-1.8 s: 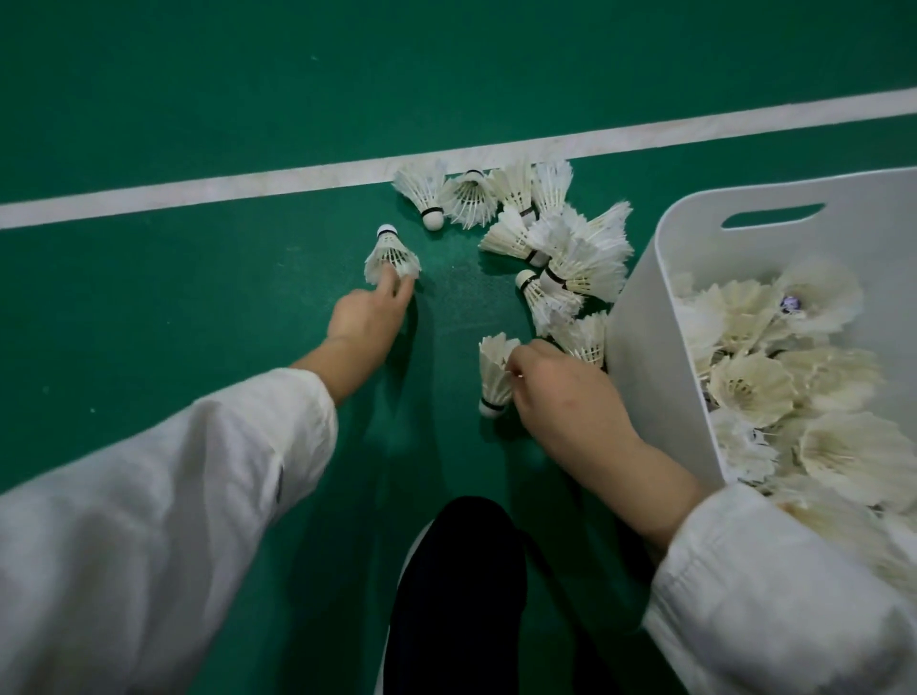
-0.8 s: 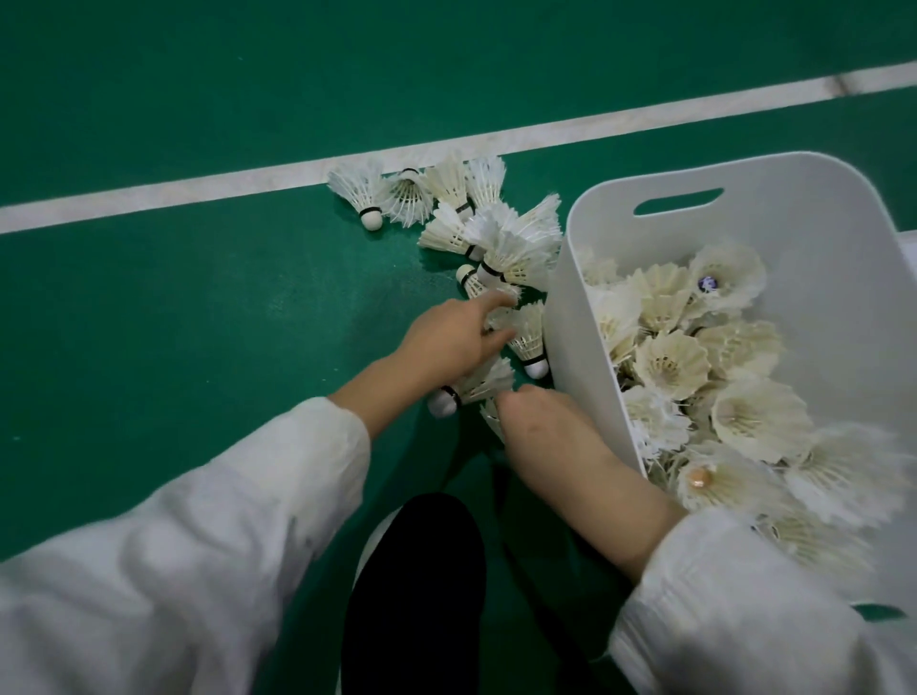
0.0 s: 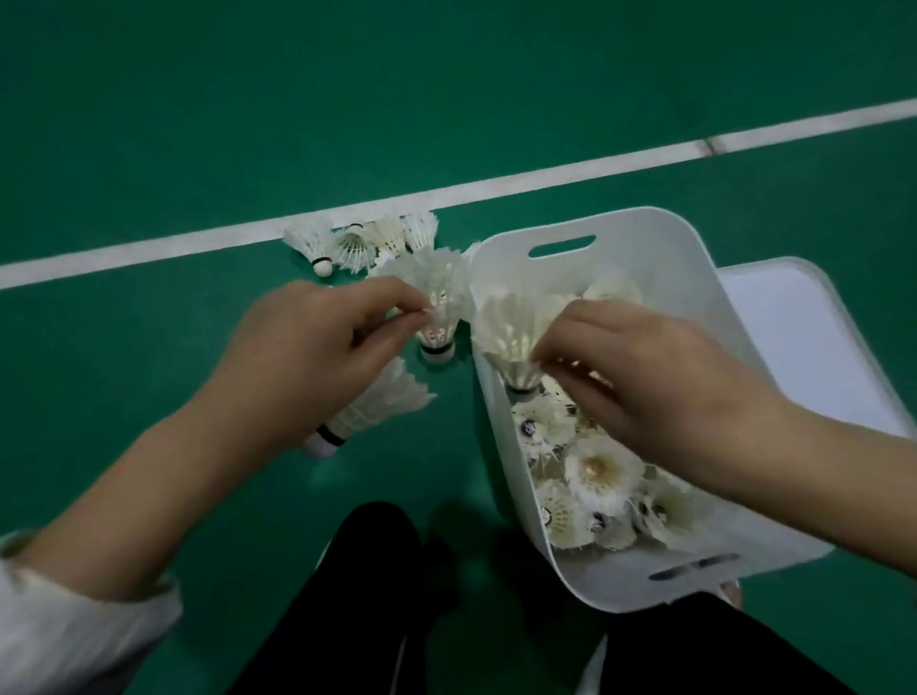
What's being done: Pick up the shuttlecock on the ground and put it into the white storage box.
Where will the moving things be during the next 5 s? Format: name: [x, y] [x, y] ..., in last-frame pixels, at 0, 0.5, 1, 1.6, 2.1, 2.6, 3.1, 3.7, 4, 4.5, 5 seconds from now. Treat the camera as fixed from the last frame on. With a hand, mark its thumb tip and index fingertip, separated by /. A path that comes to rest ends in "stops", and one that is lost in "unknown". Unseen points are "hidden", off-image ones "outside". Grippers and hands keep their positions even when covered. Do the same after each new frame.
white feather shuttlecock: [372, 406] [487, 427] [518, 446] [564, 332] [578, 341] [599, 347] [721, 356] [697, 380] hidden hidden hidden
white feather shuttlecock: [516, 341] [571, 364] stops
white feather shuttlecock: [436, 304] [562, 343] [580, 361] [678, 329] [635, 360] stops
white feather shuttlecock: [356, 305] [356, 305] [356, 305] [356, 305] [356, 305] [356, 305] [356, 305] [356, 305] [356, 305] [349, 300] [327, 303]
white feather shuttlecock: [440, 291] [440, 291] [440, 291] [440, 291] [440, 291] [440, 291] [440, 291] [440, 291] [440, 291] [420, 277] [390, 388]
white feather shuttlecock: hidden hidden hidden hidden hidden hidden hidden hidden hidden [453, 292] [433, 334]
left hand: [426, 314]/[424, 310] [553, 345]/[547, 338] [582, 369]/[585, 353] [556, 364]/[555, 352] [560, 370]/[554, 365] [582, 377]/[572, 374] [546, 345]/[547, 321] [446, 393]/[442, 395] [399, 345]/[397, 343] [342, 313]/[316, 309] [311, 307]/[310, 312]
right hand: [553, 374]/[545, 377] [576, 384]/[569, 386] [588, 392]/[565, 341] [696, 342]/[694, 348] [658, 371]/[647, 374] [657, 380]/[634, 307] [754, 373]/[758, 384] [748, 380]/[710, 354] [541, 343]/[531, 338] [406, 332]/[410, 322] [411, 377]/[399, 345]

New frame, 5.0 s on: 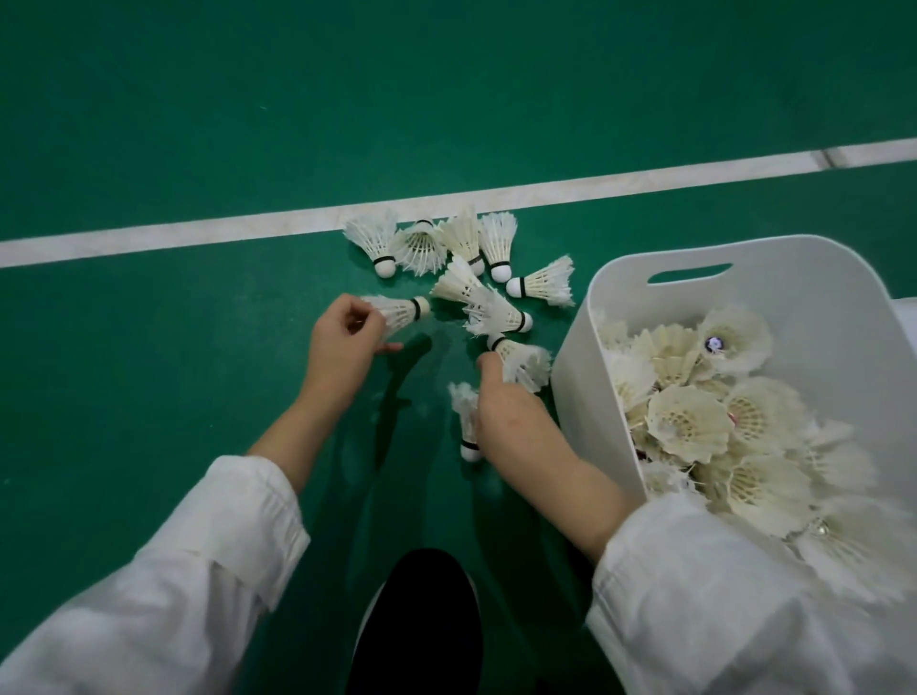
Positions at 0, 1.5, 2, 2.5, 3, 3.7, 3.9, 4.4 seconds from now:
white feather shuttlecock: [396, 312] [362, 499] [398, 461] [625, 485] [610, 537] [699, 526] [719, 433] [681, 408]
white feather shuttlecock: [458, 282] [411, 422] [454, 320] [843, 364] [812, 412] [892, 401] [830, 388] [767, 416]
white feather shuttlecock: [466, 420] [511, 405] [576, 349] [890, 413] [848, 454] [865, 456] stops
white feather shuttlecock: [519, 361] [481, 388] stops
left hand: [377, 315]/[378, 322] [384, 414]/[374, 411] [427, 334]/[443, 345] [849, 395]/[820, 394] [817, 455]/[796, 443] [908, 459]/[849, 393] [848, 479]/[796, 433] [744, 470]/[710, 457]
right hand: [489, 409]/[478, 370] [518, 395]/[521, 409] [622, 331]/[609, 356] outside/[914, 444] outside/[876, 493] [906, 440]/[878, 434] [836, 432]/[815, 418] [822, 457]/[817, 404]

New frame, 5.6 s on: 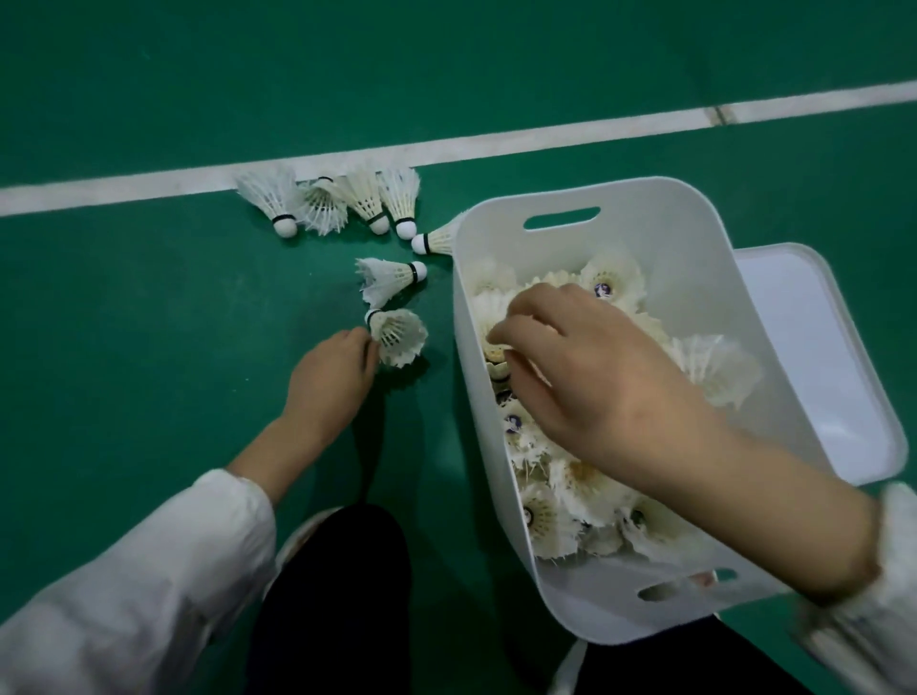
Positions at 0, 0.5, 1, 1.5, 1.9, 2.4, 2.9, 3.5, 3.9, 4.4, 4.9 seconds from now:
white feather shuttlecock: [396, 334] [371, 364] [387, 364] [394, 323] [380, 284] [523, 243] [613, 341] stops
white feather shuttlecock: [388, 278] [388, 278] [387, 276] [337, 307] [362, 258] [329, 353] [444, 431] [454, 464] [469, 377] [503, 286] [508, 268]
white feather shuttlecock: [362, 199] [362, 199] [362, 199] [362, 199] [367, 200] [372, 224] [501, 300] [524, 334] [548, 325] [529, 367] [529, 367]
left hand: [377, 337]/[364, 353] [352, 374]/[348, 398] [389, 301]/[395, 284] [339, 247]/[324, 219] [346, 204]/[344, 192] [350, 261]/[362, 242] [499, 330]/[492, 323] [517, 366]/[518, 363] [462, 278]/[478, 272] [487, 304]/[481, 301] [396, 257]/[407, 256]
right hand: [520, 353]/[510, 345] [388, 389]/[372, 377] [409, 375]/[397, 357] [413, 346]/[397, 330] [395, 301]/[386, 295] [551, 252]/[547, 261] [623, 375]/[617, 377] [550, 354]/[533, 282] [569, 356]/[565, 349] [578, 315]/[568, 237] [534, 263]/[531, 270]

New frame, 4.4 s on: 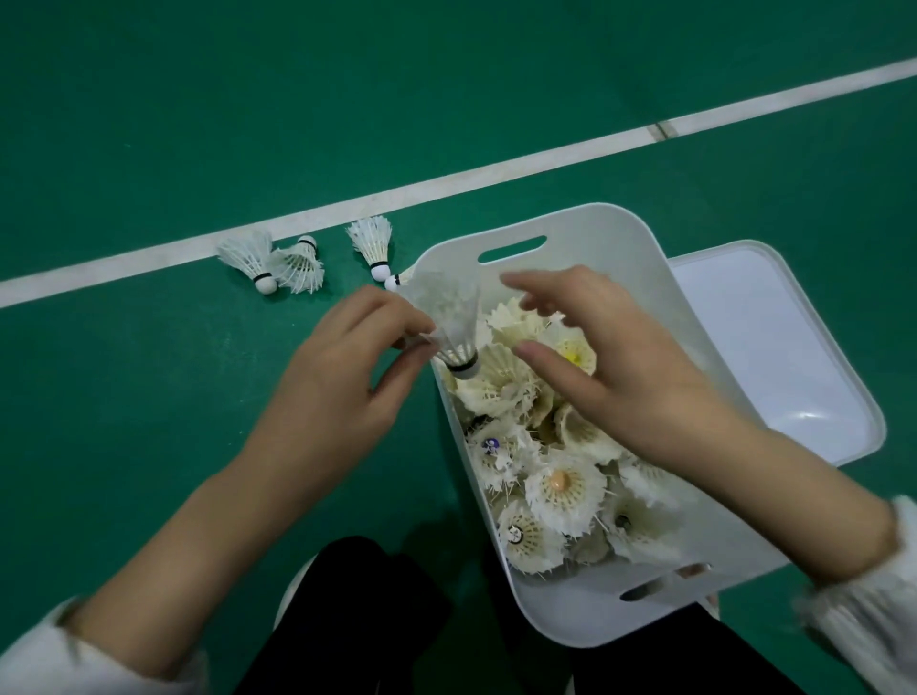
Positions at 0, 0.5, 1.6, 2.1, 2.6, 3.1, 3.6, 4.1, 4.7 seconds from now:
white feather shuttlecock: [447, 324] [463, 302] [461, 335] stops
white feather shuttlecock: [298, 265] [298, 265] [281, 257] [297, 323] [386, 205] [428, 194] [605, 247] [588, 286] hidden
white feather shuttlecock: [251, 261] [251, 261] [251, 261] [198, 262] [320, 300] [389, 331] [398, 324] [488, 362] [513, 358]
white feather shuttlecock: [402, 276] [402, 276] [402, 276] [402, 276] [402, 276] [407, 266] [473, 234] [562, 268] [566, 277]
left hand: [432, 342]/[431, 339] [356, 306]/[367, 304] [320, 278]/[306, 251] [263, 262]/[255, 247] [311, 233]/[308, 234] [396, 284]/[400, 270] [472, 231]/[436, 245] [558, 282]/[516, 288] [572, 290]/[531, 290]
right hand: [515, 342]/[499, 274] [484, 295]/[485, 301] [349, 319]/[352, 303] [320, 320]/[330, 319] [409, 189]/[415, 197] [451, 189]/[456, 201] [646, 278]/[626, 274] [629, 330]/[603, 315] [571, 288]/[553, 288]

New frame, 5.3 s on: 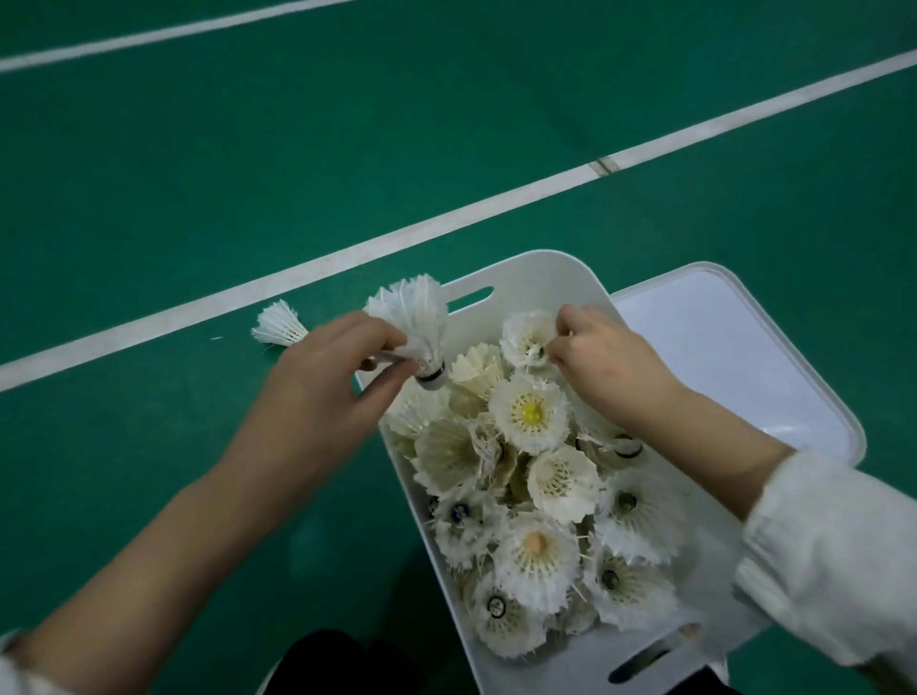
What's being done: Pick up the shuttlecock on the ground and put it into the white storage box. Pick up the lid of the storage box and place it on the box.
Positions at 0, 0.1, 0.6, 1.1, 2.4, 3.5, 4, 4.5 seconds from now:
white feather shuttlecock: [413, 327] [414, 327] [425, 330] [458, 337] hidden hidden hidden hidden
white feather shuttlecock: [281, 327] [281, 327] [281, 327] [285, 326] [597, 417] [574, 495] stops
left hand: [414, 366]/[410, 360] [419, 369]/[407, 365] [422, 368]/[415, 364] [277, 332]/[261, 308] [572, 426]/[568, 416] [583, 528]/[563, 522] [791, 463]/[754, 469] [774, 466]/[691, 483]
right hand: [555, 355]/[548, 349] [549, 364]/[539, 351] [436, 348]/[396, 280] [472, 354]/[473, 351] [613, 440]/[623, 449] [659, 506]/[631, 468] [891, 481]/[846, 461] [693, 454]/[717, 446]

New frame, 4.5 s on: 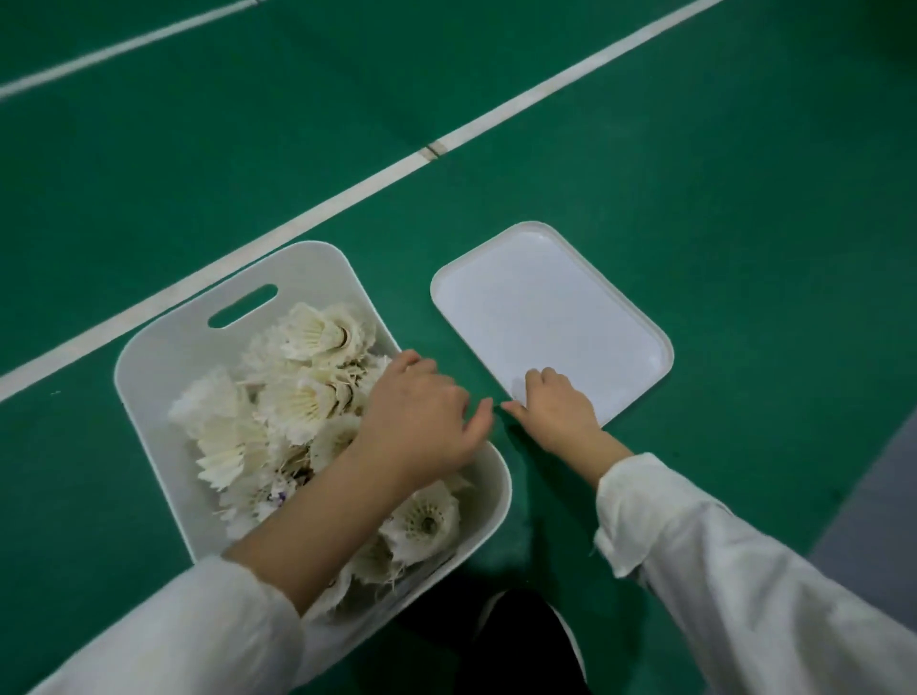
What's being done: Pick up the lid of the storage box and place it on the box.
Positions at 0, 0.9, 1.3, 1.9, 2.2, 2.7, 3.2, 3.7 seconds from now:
white storage box lid: [552, 324] [508, 187] [430, 116] [308, 365] [323, 432] [340, 436] [375, 453] [375, 451]
left hand: [493, 390]/[451, 422] [454, 279]/[437, 260] [261, 266]/[250, 290] [80, 503]/[149, 499] [146, 583]/[185, 552] [160, 514]/[179, 480] [105, 342]/[137, 338] [112, 345]/[146, 350]
right hand: [505, 397]/[532, 385] [558, 251]/[574, 242] [515, 217]/[562, 194] [433, 376]/[448, 378] [433, 436]/[437, 402] [403, 389]/[405, 384] [319, 250]/[319, 263] [319, 249]/[337, 251]

